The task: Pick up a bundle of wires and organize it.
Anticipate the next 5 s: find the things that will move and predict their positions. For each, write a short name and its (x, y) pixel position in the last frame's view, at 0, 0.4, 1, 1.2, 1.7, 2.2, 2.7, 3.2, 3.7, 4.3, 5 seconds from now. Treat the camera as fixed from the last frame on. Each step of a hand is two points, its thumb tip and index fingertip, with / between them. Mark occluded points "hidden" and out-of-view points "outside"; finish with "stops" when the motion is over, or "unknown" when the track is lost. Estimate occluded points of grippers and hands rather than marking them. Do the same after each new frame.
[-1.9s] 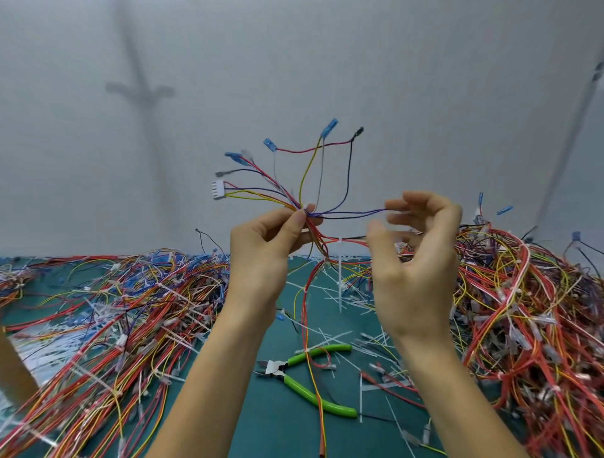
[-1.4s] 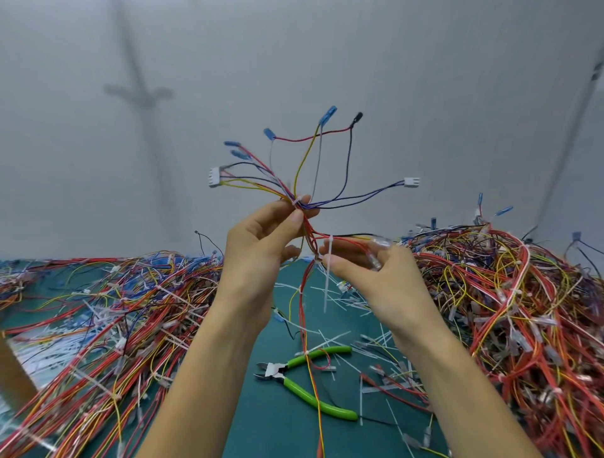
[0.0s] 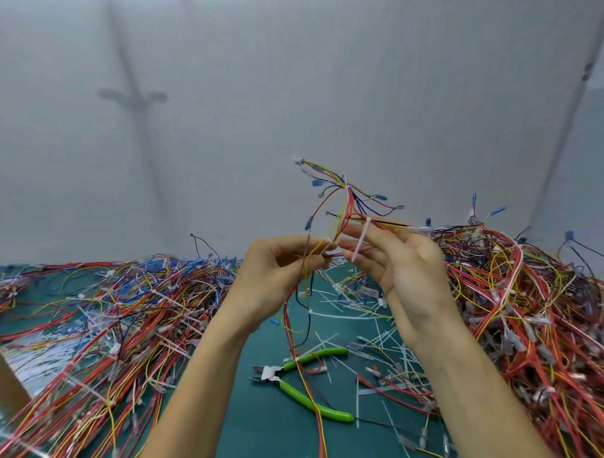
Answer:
multicolored wire harness with white zip ties: (335, 236) (314, 232) (286, 236) (290, 236) (323, 253) (318, 248) (304, 245) (348, 239) (309, 251) (314, 252) (281, 258)
left hand: (322, 260)/(335, 245) (307, 238)/(314, 222) (279, 214)/(277, 195) (285, 218)/(285, 195) (314, 266)/(319, 261) (317, 258)/(320, 244) (291, 228)/(291, 217) (262, 264)/(269, 251) (290, 236)/(314, 243) (310, 249)/(309, 227) (277, 216)/(310, 223)
right hand: (362, 224)/(353, 224) (385, 216)/(365, 218) (293, 291)/(282, 272) (291, 288)/(288, 282) (315, 262)/(311, 258) (330, 245)/(331, 232) (304, 291)/(297, 286) (340, 245)/(327, 234) (314, 277)/(296, 267) (308, 298)/(298, 290) (323, 263)/(315, 252)

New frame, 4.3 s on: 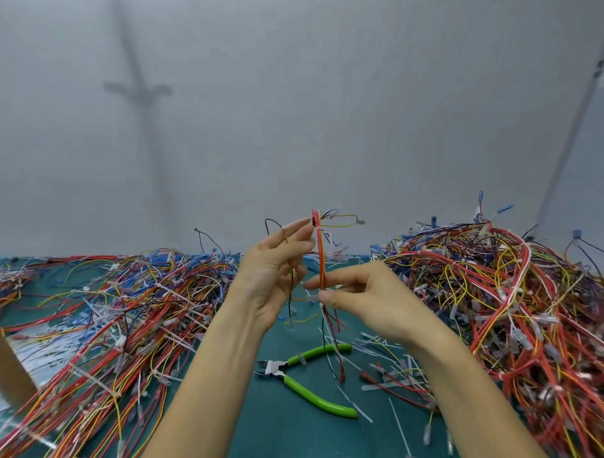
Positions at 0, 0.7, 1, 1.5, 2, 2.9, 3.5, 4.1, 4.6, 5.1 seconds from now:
multicolored wire harness with white zip ties: (320, 247) (286, 253) (359, 253) (347, 265) (308, 268) (336, 261) (347, 266) (318, 270) (330, 272) (303, 273)
left hand: (316, 245)/(315, 222) (283, 211)/(316, 219) (345, 263)/(358, 274) (319, 244)/(339, 255) (300, 233)/(307, 222) (337, 263)/(347, 251) (327, 260)/(317, 218) (325, 246)/(323, 252) (334, 242)/(351, 255) (298, 225)/(312, 238)
right hand: (314, 293)/(304, 285) (329, 258)/(321, 248) (381, 220)/(351, 236) (341, 252)/(334, 277) (307, 289)/(294, 291) (374, 211)/(377, 208) (354, 232)/(361, 228) (325, 245)/(319, 240) (338, 240)/(337, 241) (381, 232)/(372, 227)

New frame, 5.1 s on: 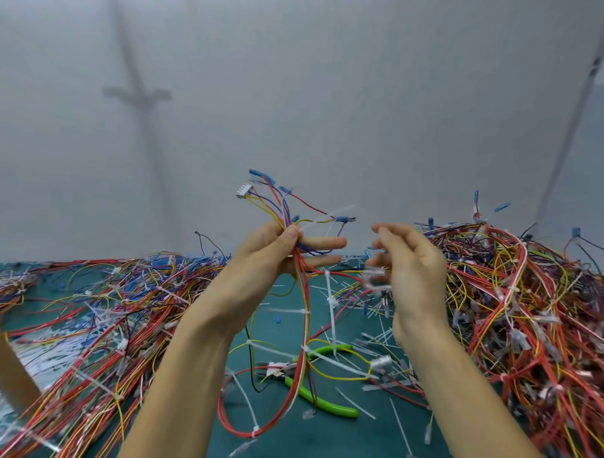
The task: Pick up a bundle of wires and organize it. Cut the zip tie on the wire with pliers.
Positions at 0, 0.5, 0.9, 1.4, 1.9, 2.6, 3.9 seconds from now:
multicolored wire harness with white zip ties: (302, 274) (285, 270) (280, 267) (230, 262) (277, 262) (300, 275) (309, 257)
green-handled cutting pliers: (290, 372) (290, 372) (299, 339) (360, 239) (389, 217) (395, 222) (336, 249)
left hand: (297, 227)/(311, 239) (275, 215)/(290, 225) (268, 212)/(284, 218) (219, 199)/(235, 203) (274, 212)/(285, 217) (296, 245)/(306, 245) (309, 228)/(317, 214)
right hand: (379, 232)/(371, 227) (324, 346)/(319, 347) (339, 324)/(333, 322) (389, 249)/(385, 248) (407, 221)/(385, 246) (378, 235)/(371, 225) (339, 241)/(338, 282)

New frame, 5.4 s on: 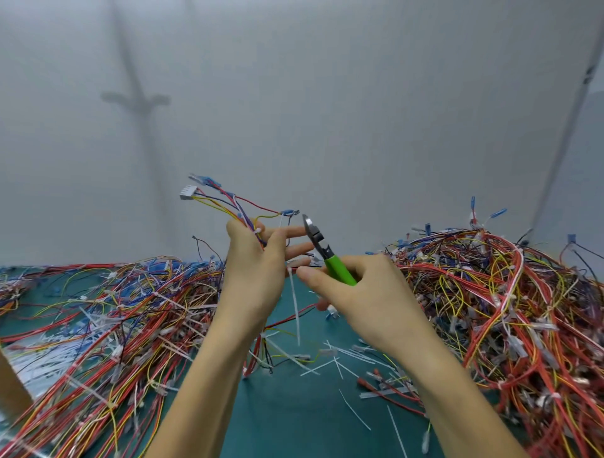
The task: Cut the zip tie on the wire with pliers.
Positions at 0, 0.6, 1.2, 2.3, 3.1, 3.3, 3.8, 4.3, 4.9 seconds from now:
multicolored wire harness with white zip ties: (278, 264) (291, 267) (311, 275) (295, 246) (304, 250) (306, 253) (313, 260) (325, 251) (338, 250)
green-handled cutting pliers: (331, 259) (344, 248) (358, 248) (323, 254) (328, 252) (331, 248) (343, 254) (358, 241) (390, 231)
left hand: (282, 225)/(271, 226) (295, 240)/(300, 233) (329, 253)/(336, 257) (290, 220)/(297, 216) (302, 224)/(306, 219) (296, 222)/(304, 221) (287, 246)/(297, 228) (318, 249)/(317, 241) (341, 249)/(334, 239)
right hand: (299, 266)/(314, 291) (319, 261)/(325, 262) (329, 258)/(338, 267) (324, 250)/(335, 276) (333, 245)/(337, 282) (334, 234)/(336, 281) (315, 285)/(329, 270) (320, 248)/(324, 255) (341, 239)/(346, 248)

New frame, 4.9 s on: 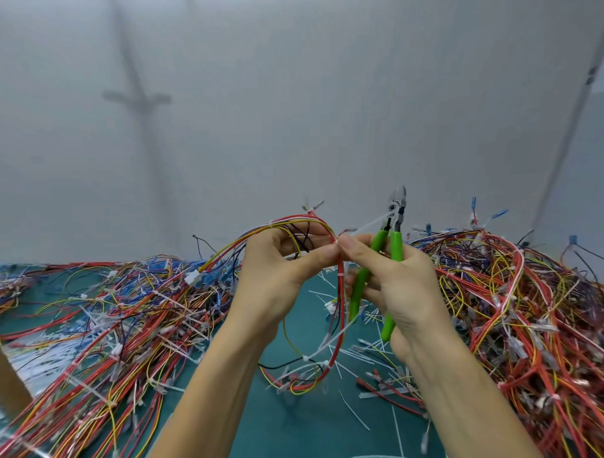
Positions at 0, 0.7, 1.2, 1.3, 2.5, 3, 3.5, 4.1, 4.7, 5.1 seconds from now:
multicolored wire harness with white zip ties: (338, 250) (316, 247) (316, 248) (317, 248) (313, 248) (317, 249) (344, 240) (339, 262) (316, 258) (314, 256)
green-handled cutting pliers: (390, 231) (354, 252) (342, 255) (342, 255) (351, 242) (360, 239) (389, 229) (372, 234) (337, 248) (330, 256)
left hand: (341, 249)/(334, 238) (310, 232)/(304, 227) (309, 233)/(303, 227) (311, 234)/(304, 228) (307, 235)/(301, 229) (311, 227)/(301, 223) (273, 236)/(291, 236) (330, 244)/(346, 255) (307, 233)/(325, 236) (304, 230)/(320, 228)
right hand: (341, 239)/(345, 248) (333, 238)/(335, 284) (343, 245)/(345, 288) (345, 246)/(345, 289) (344, 228)/(331, 274) (317, 254)/(328, 268) (344, 236)/(348, 246) (339, 240)/(337, 254) (342, 241)/(340, 282) (329, 249)/(349, 295)

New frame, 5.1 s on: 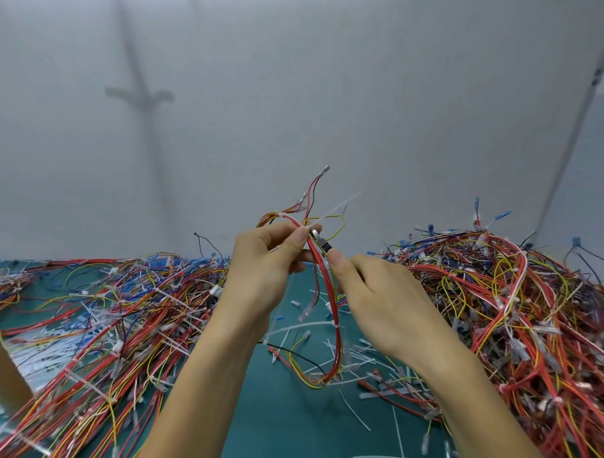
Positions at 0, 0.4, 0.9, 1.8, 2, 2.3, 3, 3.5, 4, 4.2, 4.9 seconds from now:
multicolored wire harness with white zip ties: (316, 255) (313, 256) (318, 258) (307, 255) (307, 255) (339, 251) (377, 237) (357, 251) (330, 269) (300, 269) (299, 268)
green-handled cutting pliers: (333, 255) (331, 256) (333, 254) (353, 238) (357, 244) (363, 239) (409, 220) (388, 229) (350, 247) (344, 254) (334, 254)
left hand: (307, 228)/(323, 227) (305, 227)/(321, 228) (310, 231)/(328, 233) (292, 227)/(310, 231) (289, 223)/(307, 226) (302, 228)/(322, 230) (290, 254)/(292, 257) (320, 235)/(330, 233) (318, 226)/(332, 238) (304, 226)/(322, 233) (305, 227)/(321, 228)
right hand: (332, 248)/(351, 295) (328, 248)/(347, 296) (328, 245)/(356, 296) (353, 223)/(342, 281) (320, 251)/(326, 268) (328, 251)/(330, 266) (372, 227)/(368, 239) (350, 233)/(353, 248) (317, 256)/(316, 253) (318, 255)/(343, 283) (336, 248)/(345, 301)

